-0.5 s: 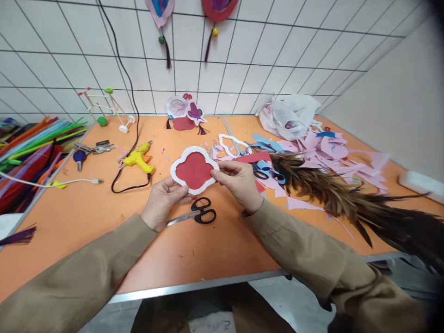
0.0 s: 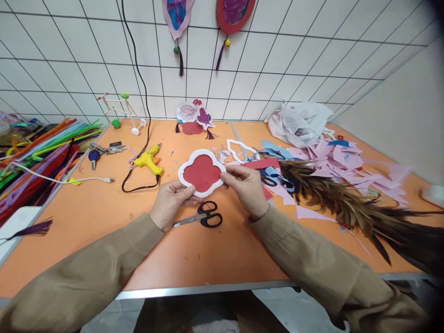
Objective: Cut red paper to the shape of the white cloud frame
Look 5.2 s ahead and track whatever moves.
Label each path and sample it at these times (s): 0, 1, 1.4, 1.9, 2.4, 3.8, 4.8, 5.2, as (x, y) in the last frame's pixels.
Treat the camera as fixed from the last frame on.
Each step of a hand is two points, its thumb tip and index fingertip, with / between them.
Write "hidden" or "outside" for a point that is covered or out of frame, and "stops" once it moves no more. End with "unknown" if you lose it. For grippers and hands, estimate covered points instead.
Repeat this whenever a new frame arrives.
white cloud frame with red paper backing: (202, 173) (180, 157) (183, 160) (198, 173) stops
black-handled scissors: (201, 216) (211, 217) (215, 192) (212, 191) (211, 194) (214, 201) (216, 202) (217, 204)
left hand: (201, 185)/(199, 187) (182, 170)/(178, 170) (181, 174)/(179, 172) (178, 180)/(184, 179) (178, 177)/(180, 182) (182, 179)/(183, 177) (185, 181)/(183, 182) (186, 181)/(185, 182)
right hand: (221, 172)/(220, 171) (225, 220)/(205, 204) (225, 200)/(214, 187) (220, 198)/(214, 186) (220, 203)/(212, 191) (224, 211)/(210, 201) (227, 210)/(217, 212) (227, 215)/(215, 209)

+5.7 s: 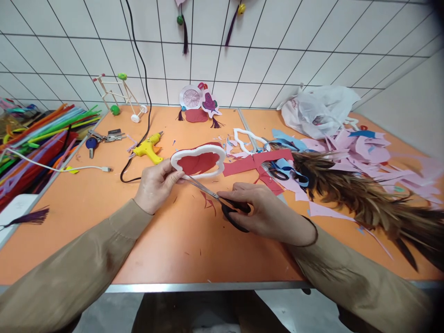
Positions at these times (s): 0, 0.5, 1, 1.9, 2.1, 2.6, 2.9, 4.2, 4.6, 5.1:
white cloud frame with red paper backing: (198, 161) (195, 157) (194, 156) (194, 155) (194, 155) (194, 153) (192, 153) (194, 156) (194, 154) (192, 153)
right hand: (229, 209)/(214, 205) (228, 209)/(222, 216) (227, 209)/(212, 206) (224, 211)/(213, 208) (224, 210)/(212, 207) (225, 211)/(213, 206) (222, 211)/(211, 207) (224, 213)/(215, 204) (222, 213)/(212, 203) (217, 213)/(212, 208)

